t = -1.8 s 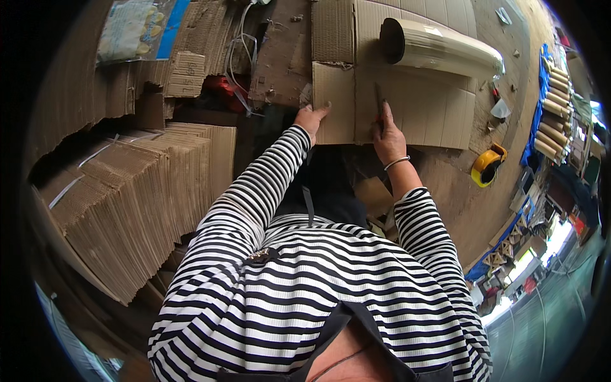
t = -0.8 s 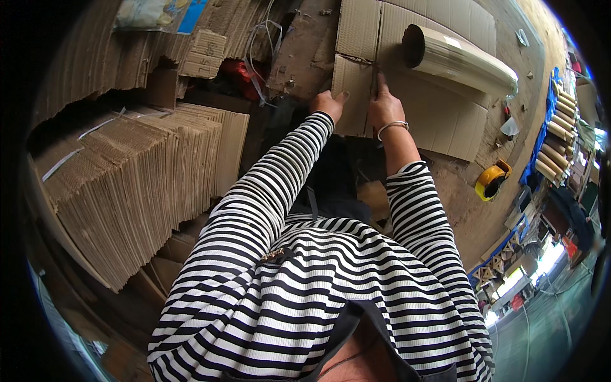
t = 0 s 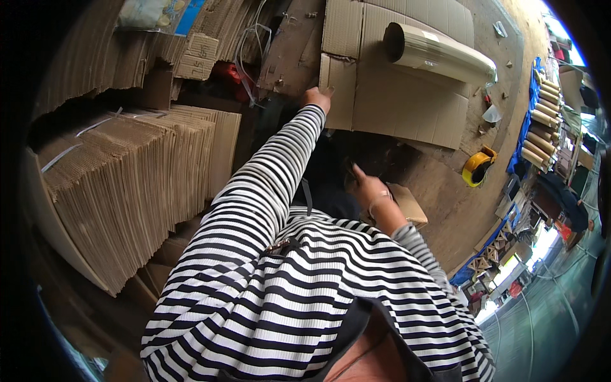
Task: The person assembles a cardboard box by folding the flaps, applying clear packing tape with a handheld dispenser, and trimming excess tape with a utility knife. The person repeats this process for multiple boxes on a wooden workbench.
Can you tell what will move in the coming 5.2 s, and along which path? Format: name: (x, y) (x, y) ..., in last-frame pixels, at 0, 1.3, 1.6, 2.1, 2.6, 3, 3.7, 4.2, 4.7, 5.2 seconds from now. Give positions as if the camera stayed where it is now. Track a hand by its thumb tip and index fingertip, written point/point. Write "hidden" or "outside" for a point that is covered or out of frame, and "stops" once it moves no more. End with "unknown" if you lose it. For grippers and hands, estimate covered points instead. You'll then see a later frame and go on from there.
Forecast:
red and black utility knife: (350, 172) (379, 108) (378, 107) (378, 108) (382, 111) (380, 112) (414, 108) hidden hidden hidden
bunch of cardboard offcuts: (337, 92) (328, 37) (331, 39) (304, 42) outside outside (335, 40) (361, 114) (432, 148) (432, 123)
left hand: (332, 88)/(318, 93) (323, 40)/(314, 40) (334, 43)/(322, 41) (295, 19)/(291, 21) outside outside (330, 50)/(316, 41) (355, 123)/(358, 99) (370, 137)/(384, 123) (413, 111)/(409, 93)
right hand: (362, 178)/(359, 154) (374, 115)/(387, 97) (374, 115)/(387, 97) (372, 117)/(387, 98) (374, 116)/(389, 98) (371, 118)/(386, 100) (402, 116)/(415, 101) (385, 89)/(392, 61) (474, 184)/(494, 162) (452, 142)/(451, 118)

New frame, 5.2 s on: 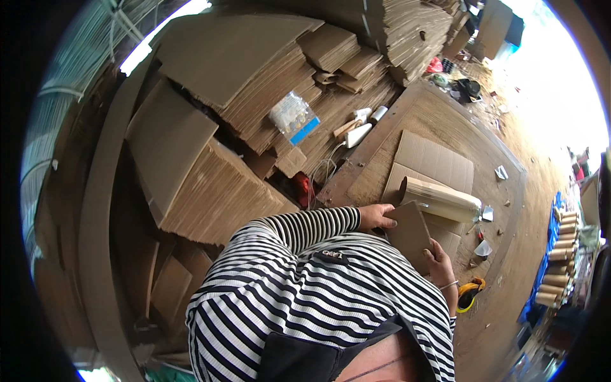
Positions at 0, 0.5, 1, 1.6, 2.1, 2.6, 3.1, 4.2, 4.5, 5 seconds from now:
bunch of cardboard offcuts: (411, 236) (403, 191) (286, 176) (279, 169) (317, 170) (396, 170) (418, 197) (310, 177) (304, 198) (305, 202)
long cardboard strip: (260, 163) (260, 163) (260, 163) (260, 163) (260, 163) (260, 163) (260, 162) (287, 193) (292, 199) (277, 175)
left hand: (395, 224)/(399, 216) (391, 215)/(390, 212) (296, 193)/(291, 192) (290, 183)/(281, 187) (323, 195)/(318, 183) (278, 172)/(283, 174) (263, 165)/(268, 165) (322, 230)/(324, 232) (332, 242)/(336, 244) (326, 239)/(330, 231)
right hand: (425, 251)/(427, 236) (409, 211)/(412, 198) (401, 237)/(400, 226) (411, 252)/(412, 239) (400, 219)/(402, 205) (403, 202)/(405, 194) (422, 231)/(427, 224) (341, 187)/(339, 186) (336, 214)/(332, 208) (331, 211)/(334, 205)

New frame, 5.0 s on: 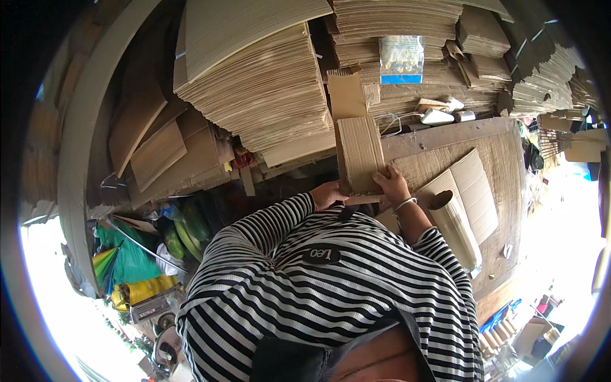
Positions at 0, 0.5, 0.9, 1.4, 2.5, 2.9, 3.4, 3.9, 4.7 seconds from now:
red and black utility knife: (412, 217) (412, 217) (412, 217) (412, 217) (412, 217) (412, 217) (408, 223) (440, 304) (445, 306)
large creased cardboard sheet: (471, 190) (471, 190) (471, 190) (471, 190) (471, 190) (471, 190) (471, 190) (471, 190) (438, 235)
bamboo tube with taped end: (465, 233) (465, 233) (465, 233) (465, 233) (465, 233) (465, 233) (480, 264) (481, 273) (479, 272)
bunch of cardboard offcuts: (362, 155) (353, 140) (364, 159) (357, 129) (352, 93) stops
long cardboard strip: (347, 103) (343, 85) (342, 108) (338, 78) hidden hidden hidden hidden hidden
left hand: (349, 195)/(356, 189) (339, 179)/(345, 170) (363, 194)/(367, 195) (354, 168)/(357, 166) (354, 147)/(357, 149) (435, 198)/(439, 194) (458, 217)/(466, 212) (453, 243)/(475, 229) (447, 244)/(472, 239)
right hand: (373, 173)/(376, 166) (361, 156)/(361, 148) (378, 178)/(380, 165) (371, 147)/(374, 134) (378, 202)/(379, 197) (376, 284)/(378, 282) (394, 224)/(404, 216) (421, 303)/(437, 306) (411, 276)/(415, 281)

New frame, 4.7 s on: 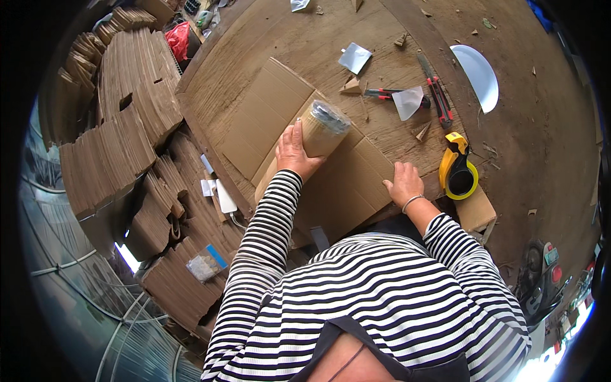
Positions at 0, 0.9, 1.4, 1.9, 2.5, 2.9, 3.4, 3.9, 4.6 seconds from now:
large creased cardboard sheet: (315, 177) (299, 176) (284, 139) (267, 146) (291, 176) (294, 170) (295, 178) (329, 174) (329, 174)
bamboo tube with taped end: (307, 145) (288, 155) (293, 158) (293, 160) hidden hidden hidden (351, 144) hidden
left hand: (322, 158)/(298, 120) (324, 188)/(308, 152) (315, 168)/(307, 146) (311, 160)/(307, 154) (324, 188)/(321, 183) (316, 196)/(298, 168) (322, 184)/(314, 158) (324, 184)/(312, 163) (333, 175)/(323, 151)
right hand: (387, 182)/(398, 168) (352, 138)/(349, 150) (294, 80)/(292, 66) (269, 92)/(264, 80) (350, 166)/(326, 150) (349, 177)/(325, 155) (342, 176)/(328, 151) (364, 173)/(374, 147) (441, 165)/(468, 150)

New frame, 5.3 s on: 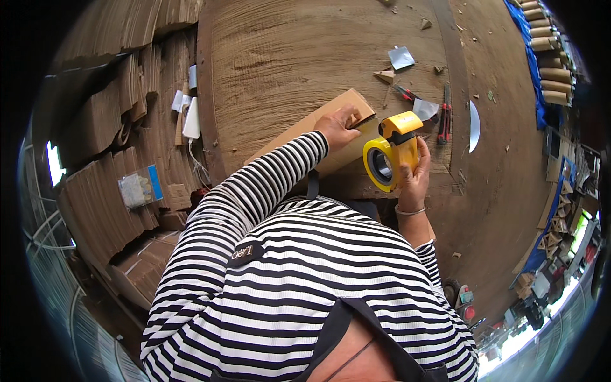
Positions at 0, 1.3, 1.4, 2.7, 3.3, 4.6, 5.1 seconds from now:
large creased cardboard sheet: (315, 134) (330, 138) (330, 138) (337, 136) (303, 144) (332, 150) (346, 147)
yellow tape dispenser: (393, 151) (382, 146) (382, 145) (380, 148) (378, 146) (387, 162) (394, 170)
left hand: (356, 133)/(356, 118) (358, 92)/(357, 98) (358, 92)/(357, 97) (367, 108)/(365, 98) (369, 136)/(357, 104) (356, 121)/(350, 98) (368, 119)/(358, 98)
right hand: (404, 163)/(417, 139) (386, 177)/(397, 141) (387, 178)/(398, 141) (388, 171)/(396, 138) (382, 158)/(393, 126) (383, 179)/(385, 156) (391, 168)/(391, 157)

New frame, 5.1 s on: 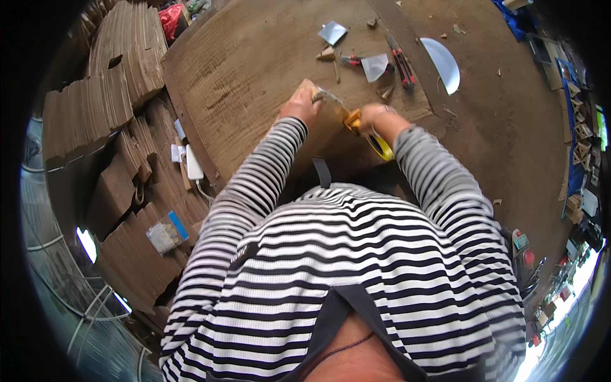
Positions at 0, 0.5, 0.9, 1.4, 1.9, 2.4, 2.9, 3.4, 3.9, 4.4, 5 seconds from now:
large creased cardboard sheet: (315, 134) (304, 136) (287, 142) (280, 148) (280, 148) (280, 148) (284, 146) (287, 140) (291, 152) stops
yellow tape dispenser: (368, 134) (365, 112) (367, 135) (320, 165) (332, 186) (297, 174) (305, 176) (302, 175) (336, 189) (344, 193) (338, 188)
left hand: (323, 100)/(308, 87) (320, 106)/(304, 92) (292, 147)/(282, 131) (287, 147)/(302, 146) (248, 121)/(254, 122) (264, 107)/(267, 112) (271, 111)/(274, 114) (273, 114)/(276, 118) (277, 117)/(281, 119) (271, 117)/(275, 118) (280, 117)/(285, 120)
right hand: (366, 133)/(365, 124) (366, 117)/(381, 98) (371, 145)/(383, 116) (346, 176)/(329, 151) (357, 206)/(335, 174) (319, 196)/(302, 162) (323, 198)/(308, 164) (322, 196)/(308, 164) (352, 207)/(341, 182) (358, 211)/(350, 186) (353, 202)/(344, 180)

